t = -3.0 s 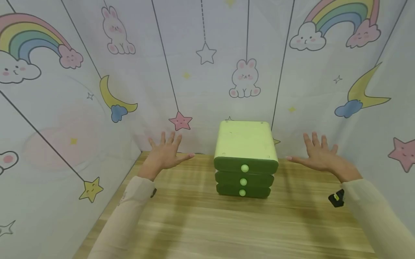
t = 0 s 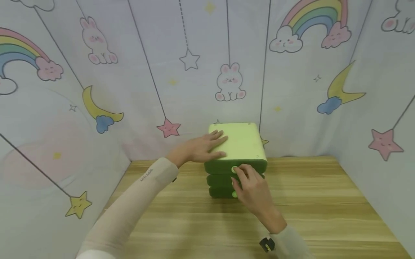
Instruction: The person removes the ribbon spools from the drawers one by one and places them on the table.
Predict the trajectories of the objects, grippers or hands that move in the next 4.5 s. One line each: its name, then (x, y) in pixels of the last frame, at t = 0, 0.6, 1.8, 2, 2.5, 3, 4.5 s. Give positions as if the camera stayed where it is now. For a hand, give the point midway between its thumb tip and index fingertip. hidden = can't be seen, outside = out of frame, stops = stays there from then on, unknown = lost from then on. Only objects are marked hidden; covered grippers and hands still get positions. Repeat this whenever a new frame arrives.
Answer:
green drawer with round knob: (235, 167) (235, 168) (236, 171) (236, 172) (238, 179) (239, 184) (239, 186)
right hand: (229, 174) (228, 172) (228, 176) (228, 178) (229, 189) (231, 198) (230, 210)

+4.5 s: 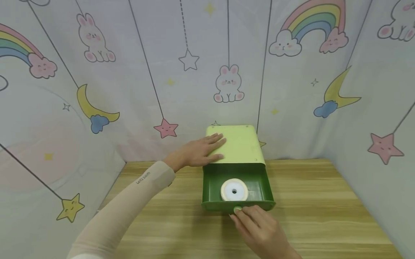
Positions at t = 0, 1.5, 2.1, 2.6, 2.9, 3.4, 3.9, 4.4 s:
right hand: (229, 213) (238, 179) (230, 191) (226, 194) (227, 195) (227, 195) (228, 195) (228, 190)

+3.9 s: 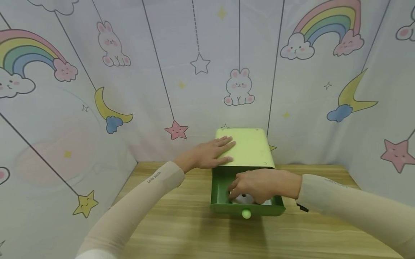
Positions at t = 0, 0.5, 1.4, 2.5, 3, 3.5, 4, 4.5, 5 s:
cream ribbon spool: (244, 195) (246, 188) (266, 176) (295, 159) (292, 166) (288, 172) (288, 179) (288, 183) (288, 185)
right hand: (237, 197) (237, 192) (255, 179) (283, 160) (281, 167) (278, 173) (278, 180) (277, 182) (277, 184)

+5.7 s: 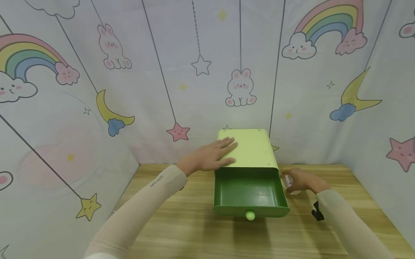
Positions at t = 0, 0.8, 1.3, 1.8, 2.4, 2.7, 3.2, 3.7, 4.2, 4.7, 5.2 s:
right hand: (280, 182) (282, 176) (281, 171) (282, 170) (281, 179) (274, 190) (266, 201) (257, 209) (245, 218) stops

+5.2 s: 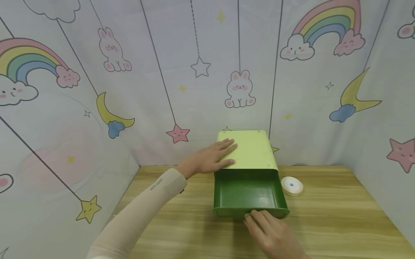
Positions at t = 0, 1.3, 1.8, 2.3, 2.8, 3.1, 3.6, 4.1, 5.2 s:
green drawer with round knob: (250, 196) (248, 191) (247, 186) (247, 182) (247, 177) stops
right hand: (242, 219) (241, 202) (240, 195) (240, 187) (239, 181) (239, 179) (238, 177) (239, 180) (240, 193)

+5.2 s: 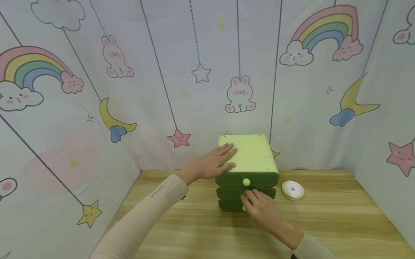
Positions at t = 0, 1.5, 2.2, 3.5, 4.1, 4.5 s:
green drawer with round knob: (246, 194) (247, 198) (247, 202) (247, 213) (248, 216) (248, 218)
right hand: (240, 197) (242, 202) (242, 211) (239, 235) (237, 248) (238, 249)

